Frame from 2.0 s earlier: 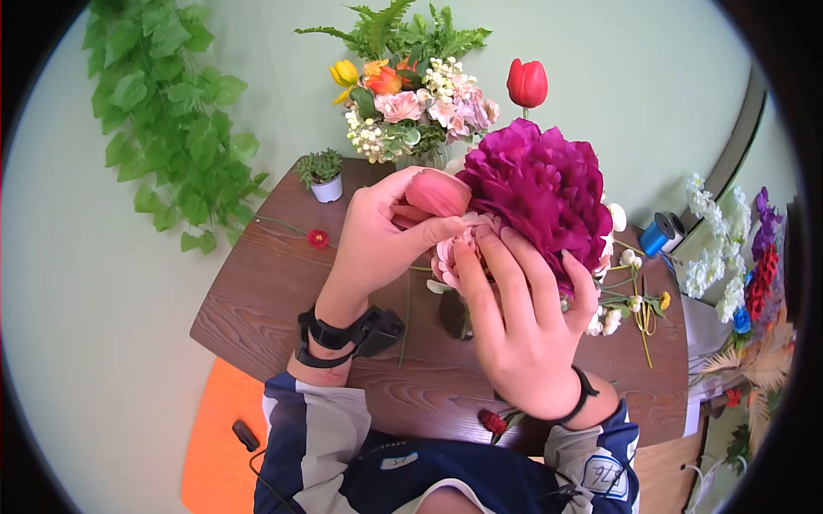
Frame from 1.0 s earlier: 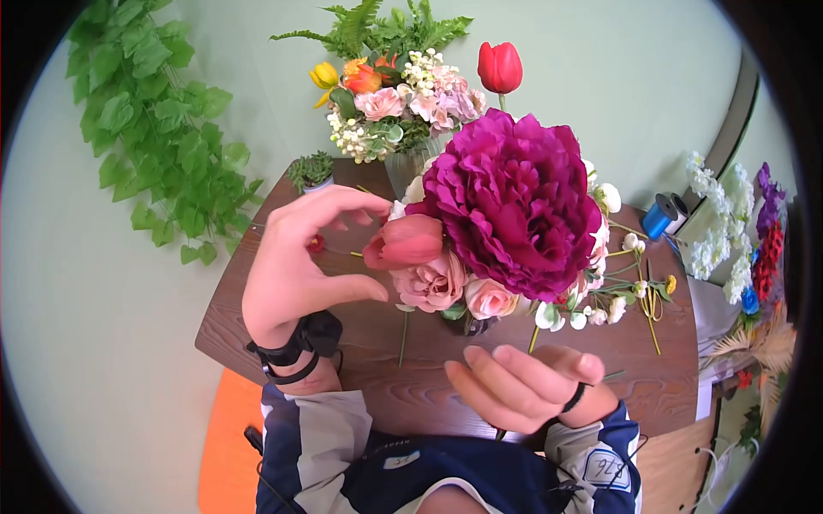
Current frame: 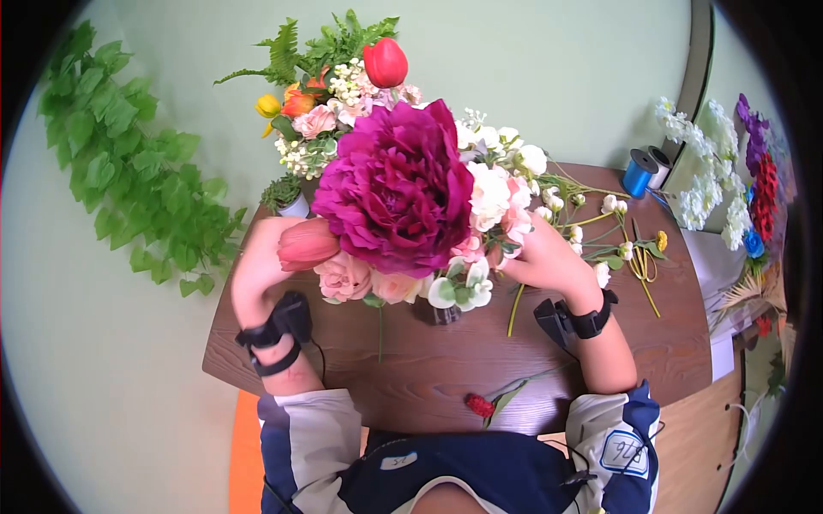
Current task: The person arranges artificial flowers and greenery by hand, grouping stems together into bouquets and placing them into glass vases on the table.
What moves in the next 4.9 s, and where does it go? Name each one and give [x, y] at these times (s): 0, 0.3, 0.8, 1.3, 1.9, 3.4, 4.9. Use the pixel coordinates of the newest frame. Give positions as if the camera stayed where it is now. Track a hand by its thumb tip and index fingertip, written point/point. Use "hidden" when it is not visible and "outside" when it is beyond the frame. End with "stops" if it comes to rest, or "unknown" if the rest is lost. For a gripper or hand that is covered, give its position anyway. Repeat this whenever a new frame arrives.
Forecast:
glass vase with magenta peony bouquet: [418, 218] [414, 218] [393, 195] [384, 179] [352, 186] [347, 205] [483, 268]
red flower stem: hidden hidden [534, 281] [534, 281] [534, 281] [650, 162] [619, 145]
left hand: [317, 247]/[317, 239] [377, 278]/[373, 255] [420, 222]/[422, 201] [420, 237]/[410, 212] [384, 242]/[376, 214] [359, 250]/[342, 238] [249, 306]/[230, 289]
right hand: [490, 261]/[481, 231] [470, 272]/[463, 235] [442, 272]/[453, 242] [519, 271]/[524, 268] [568, 239]/[567, 233] [628, 180]/[619, 182] [587, 205]/[586, 220]

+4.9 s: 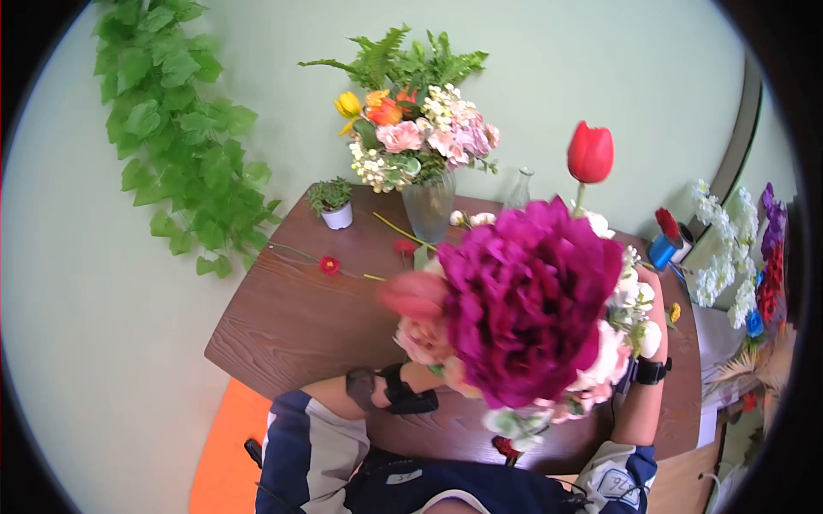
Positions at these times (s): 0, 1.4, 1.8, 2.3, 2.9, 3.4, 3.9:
red flower stem: [666, 226] outside outside [408, 20] [397, 34] [400, 56] [375, 71]
right hand: [628, 274]/[624, 286] [488, 23]/[480, 26] [445, 33]/[437, 34] [399, 45]/[407, 54] [389, 52]/[399, 58] [404, 102]/[413, 103] [387, 82]/[370, 68]

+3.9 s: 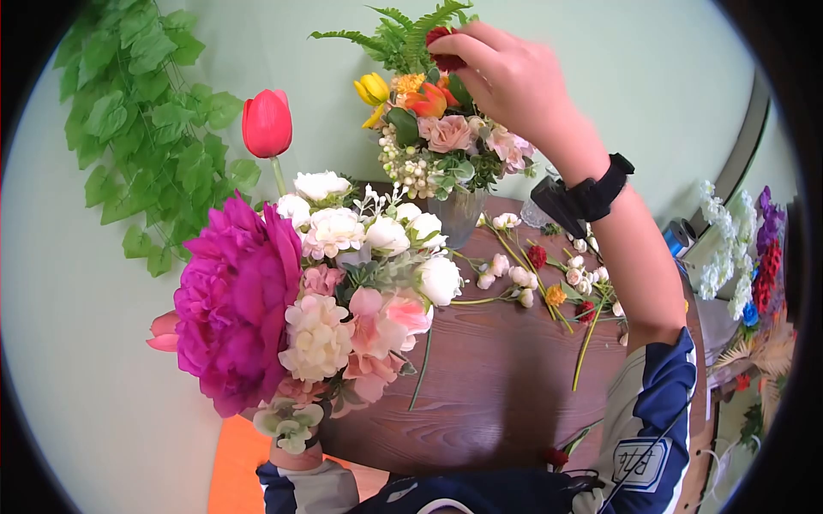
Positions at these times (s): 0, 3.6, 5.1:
red flower stem: [445, 49] [462, 102] [462, 102]
red flower stem with leaf: [556, 455] [555, 343] [532, 64]
right hand: [457, 65]/[441, 43] [580, 342]/[584, 330] [506, 108]/[502, 102]

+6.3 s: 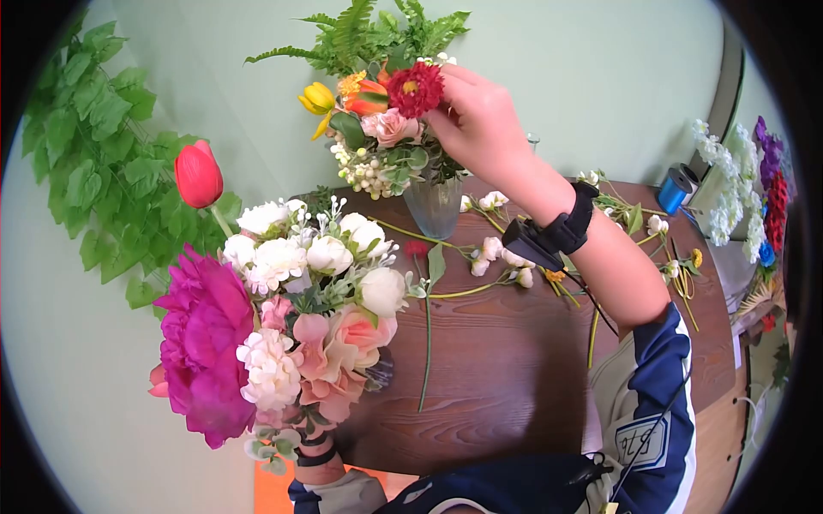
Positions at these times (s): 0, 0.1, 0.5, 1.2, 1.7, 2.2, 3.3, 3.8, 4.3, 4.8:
glass vase with magenta peony bouquet: hidden hidden hidden hidden hidden [268, 320] [413, 273] [452, 241] [449, 236] [456, 226]
red flower stem with leaf: [415, 90] [412, 93] [433, 114] [434, 123] [437, 124] [437, 124] [437, 124] hidden hidden hidden
right hand: [417, 107]/[425, 96] [421, 113]/[430, 107] [422, 128]/[423, 97] [440, 147]/[449, 132] [528, 280]/[534, 276] [551, 277]/[559, 252] [560, 295]/[558, 285] [550, 278]/[554, 265] [557, 271]/[556, 265] [554, 286]/[559, 285]

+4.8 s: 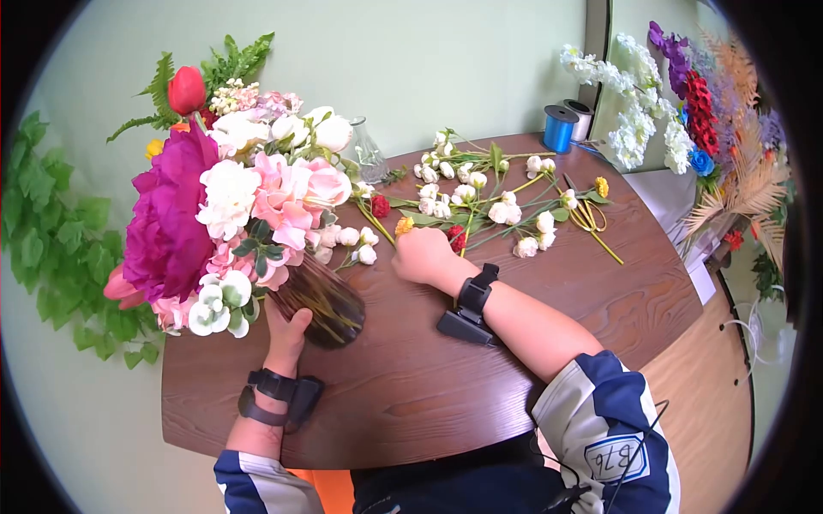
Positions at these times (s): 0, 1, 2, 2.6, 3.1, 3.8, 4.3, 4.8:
glass vase with magenta peony bouquet: [247, 218] [254, 221] [268, 219] stops
white bud sprig: hidden hidden [520, 184] [525, 152] [480, 224] [433, 167] [447, 206] [487, 261]
left hand: [306, 310]/[289, 267] [311, 310]/[288, 269] [327, 311]/[301, 274] [328, 311]/[303, 277] [329, 312]/[305, 279] [327, 313]/[305, 280] [325, 313]/[297, 274] [324, 312]/[298, 275]
right hand: [403, 256]/[413, 255] [396, 242]/[409, 245] [400, 213]/[405, 220] [425, 202]/[416, 227] [387, 231]/[385, 244] [381, 243]/[397, 259] [380, 246]/[390, 259] [397, 217]/[388, 220]

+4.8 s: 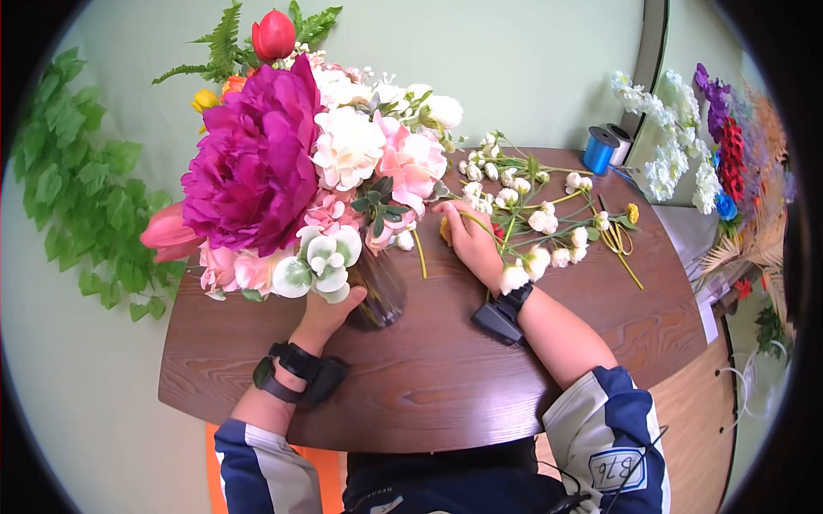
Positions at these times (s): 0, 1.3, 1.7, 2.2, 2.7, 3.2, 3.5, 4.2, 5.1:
glass vase with magenta peony bouquet: [321, 186] [285, 219] [294, 216] [294, 217] hidden hidden hidden hidden hidden
orange-yellow flower stem: [445, 229] [445, 229] [445, 229] [445, 229] [445, 229] [445, 229] hidden hidden [421, 108]
left hand: [362, 290]/[337, 249] [333, 298]/[327, 256] [345, 289]/[336, 248] [347, 286]/[340, 247] unknown
right hand: [447, 208]/[436, 209] [399, 256]/[435, 284] [398, 253]/[431, 286] [398, 264]/[417, 289] [399, 264]/[411, 285] [402, 261]/[408, 267] [408, 246]/[407, 250] [520, 171]/[523, 165] [519, 157]/[519, 150]

